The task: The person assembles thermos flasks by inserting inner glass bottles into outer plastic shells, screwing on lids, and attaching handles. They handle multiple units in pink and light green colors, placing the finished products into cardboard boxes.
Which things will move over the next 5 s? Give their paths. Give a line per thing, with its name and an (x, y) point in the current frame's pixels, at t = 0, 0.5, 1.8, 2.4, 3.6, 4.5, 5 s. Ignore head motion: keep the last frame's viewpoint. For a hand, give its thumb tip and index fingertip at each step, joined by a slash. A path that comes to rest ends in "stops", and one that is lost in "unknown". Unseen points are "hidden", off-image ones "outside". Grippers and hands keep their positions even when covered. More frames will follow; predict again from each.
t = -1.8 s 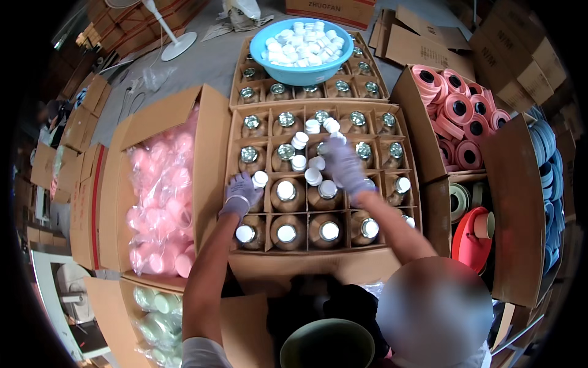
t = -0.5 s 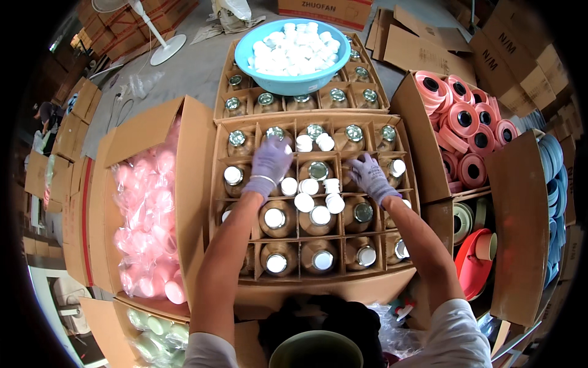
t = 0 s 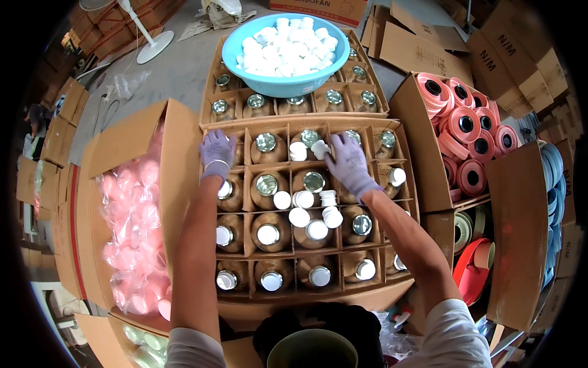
white stopper: (321, 149) hidden (355, 137) stops
white stopper: (282, 200) (282, 200) (282, 200) (275, 180) (269, 184) stops
left hand: (233, 139)/(221, 136) (238, 152)/(221, 132) (287, 173)/(278, 156) (274, 181)/(266, 164) (340, 230)/(341, 210) (307, 203)/(292, 181) (331, 178)/(325, 163)
right hand: (324, 157)/(331, 140) (345, 136)/(351, 123) (296, 137)/(304, 133) (300, 128)/(302, 125) (378, 142)/(388, 133) (376, 133)/(377, 129) (341, 163)/(348, 145)

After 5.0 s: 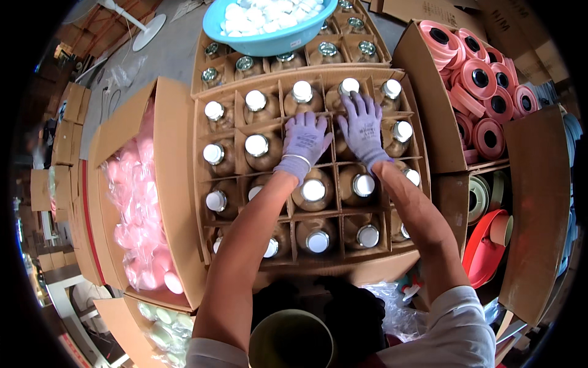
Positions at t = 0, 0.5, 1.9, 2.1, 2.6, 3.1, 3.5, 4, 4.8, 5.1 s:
light green thermos shell: (291, 341) (291, 341) (291, 341) (291, 341) outside outside outside outside outside outside
silver glass liner: (312, 190) (309, 193) outside outside outside outside outside outside outside outside
red round plastic tray: (485, 249) (485, 249) (485, 249) (485, 249) (485, 249) (485, 249) (485, 249) (485, 249) (494, 249) (416, 274)
light green cup lid: (501, 229) (501, 229) (501, 229) (501, 229) (501, 229) (501, 229) (501, 229) (501, 229) (514, 239) (462, 270)
red two-pronged wrench: hidden hidden hidden hidden hidden hidden hidden hidden (497, 257) (426, 266)
left hand: (328, 135)/(321, 120) (259, 223)/(261, 203) (175, 349)/(216, 328) outside outside outside/(284, 364) (292, 367)/(282, 355) outside outside outside
right hand: (339, 118)/(344, 98) (308, 198)/(315, 171) outside outside outside outside outside outside (464, 263)/(464, 250) (399, 285)/(388, 277)

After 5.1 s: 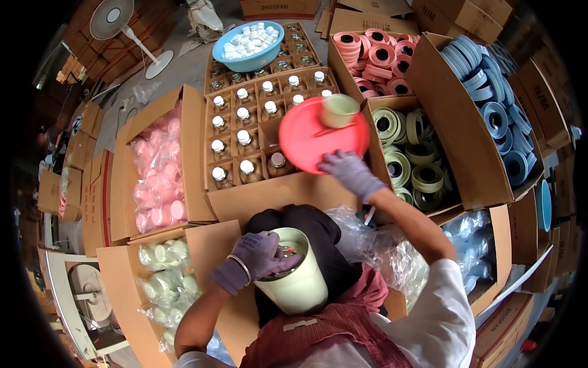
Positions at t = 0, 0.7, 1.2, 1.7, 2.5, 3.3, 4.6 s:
light green thermos shell: (292, 274) (290, 276) (294, 281) (294, 281) (294, 281) (315, 286) (311, 276)
red round plastic tray: (323, 134) (233, 157) stops
light green cup lid: (338, 111) (217, 151) stops
light green thermos base: hidden hidden (321, 172) (254, 178) (271, 248) (342, 265) (365, 265)
red two-pronged wrench: (331, 132) (238, 142) stops
left hand: (293, 259)/(271, 251) (281, 260)/(263, 255) (313, 187)/(306, 151) (257, 203)/(240, 168) (269, 279)/(270, 244) (285, 257)/(276, 238) (277, 272)/(280, 259)
right hand: (334, 172)/(323, 165) (403, 163)/(403, 154) (337, 204)/(315, 194) (286, 199)/(275, 168) (299, 206)/(285, 202) (342, 302)/(335, 273) (365, 226)/(351, 210)

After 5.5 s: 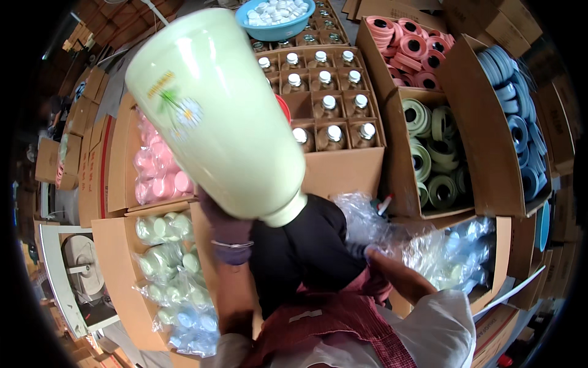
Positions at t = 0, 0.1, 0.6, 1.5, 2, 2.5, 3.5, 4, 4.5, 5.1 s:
light green thermos shell: (225, 120) (225, 117) (216, 159) (180, 174) (203, 151) (191, 159) (262, 230) (267, 239) (273, 240) (285, 202)
light green cup lid: (234, 121) (234, 121) (234, 121) (238, 134) (272, 191) (255, 181) hidden hidden hidden (195, 181)
light green thermos base: (175, 41) (171, 66) (179, 99) (129, 139) (138, 139) (129, 158) (274, 207) (288, 229) (299, 227) (300, 261)
red two-pronged wrench: (257, 115) (257, 115) (257, 115) (257, 115) (257, 115) (257, 115) (279, 188) (280, 212) (318, 250) (331, 113)
left hand: (218, 184)/(226, 160) (236, 166)/(232, 150) (254, 179)/(244, 170) (204, 198)/(176, 193) (208, 201)/(217, 175) (194, 204)/(197, 183) (233, 236)/(234, 220) (248, 234)/(256, 223) (250, 232)/(257, 223) (241, 222)/(239, 209)
right hand: (344, 221)/(346, 220) (318, 213)/(322, 212) (312, 200)/(315, 199) (247, 152)/(247, 134) (276, 176)/(273, 159) (261, 199)/(258, 184) (279, 189)/(271, 186) (318, 236)/(301, 237) (308, 246)/(301, 233) (324, 122)/(324, 120)

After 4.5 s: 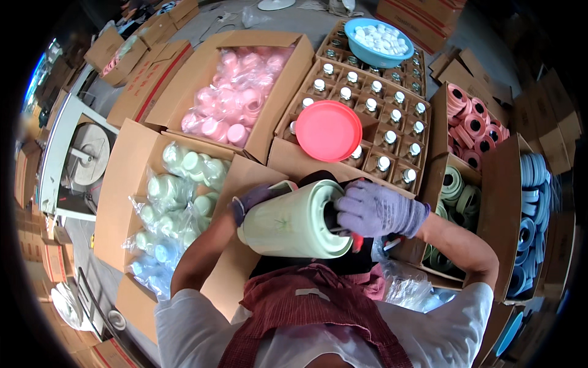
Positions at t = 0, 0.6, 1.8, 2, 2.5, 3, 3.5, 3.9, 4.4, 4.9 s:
light green thermos shell: (289, 222) (330, 192) (331, 240) (331, 240) (331, 240) (331, 240) (307, 236) (153, 278) stops
light green cup lid: hidden (270, 131) (346, 184) (346, 184) (346, 184) (346, 184) (300, 182) (134, 246) (142, 238) hidden
light green thermos base: (330, 218) (269, 218) hidden hidden hidden hidden hidden hidden hidden hidden
red two-pronged wrench: (355, 235) (397, 143) hidden hidden hidden (323, 129) stops
clear plastic bag: hidden hidden (301, 110) (345, 102) (347, 140) (330, 217) (285, 243) (152, 274) (156, 279) (156, 279)
left hand: (288, 200)/(295, 197) (312, 179)/(317, 168) (296, 119)/(302, 111) (312, 137)/(316, 126) (328, 147)/(328, 142) (285, 280)/(291, 277) (266, 239)/(262, 216) (157, 255)/(158, 250) (174, 246)/(172, 248) (246, 134)/(240, 114)
right hand: (345, 229)/(344, 217) (390, 147)/(389, 146) (344, 92)/(331, 93) (369, 89)/(351, 87) (369, 149)/(369, 149) (358, 249)/(362, 251) (344, 290)/(343, 287) (297, 264)/(285, 255) (312, 239)/(302, 230) (326, 205)/(319, 201)

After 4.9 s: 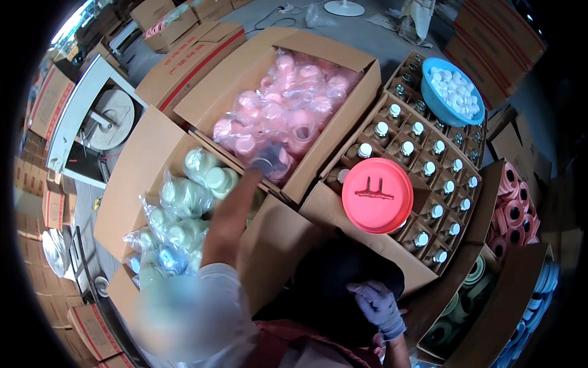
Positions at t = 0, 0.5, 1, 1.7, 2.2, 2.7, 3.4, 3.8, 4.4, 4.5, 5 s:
silver glass liner: (417, 240) (417, 240) (416, 241) (448, 250) (397, 250) (406, 265) (414, 281) (402, 291) hidden hidden hidden
pink cup lid: (280, 166) (379, 184) (383, 209) stops
pink thermos shell: hidden (288, 152) (291, 146) (350, 316) (350, 316) (312, 313) (373, 278) (370, 285) (376, 296) (372, 317) (358, 323)
left hand: (287, 163)/(285, 136) (302, 148)/(302, 137) (262, 149)/(245, 119) (295, 278)/(301, 266) (399, 193)/(412, 179) (264, 275)/(263, 254) (340, 257)/(340, 246) (342, 268)/(341, 261) (389, 282)/(385, 268) (392, 300)/(393, 286) (357, 309)/(364, 296)
right hand: (358, 295)/(352, 288) (366, 204)/(376, 196) (418, 237)/(430, 226) (460, 260)/(475, 249) (403, 310)/(420, 284) (354, 367)/(387, 330) (419, 353)/(470, 329) (409, 343)/(456, 316) (346, 343)/(377, 325) (347, 341)/(354, 333) (487, 242)/(492, 240)

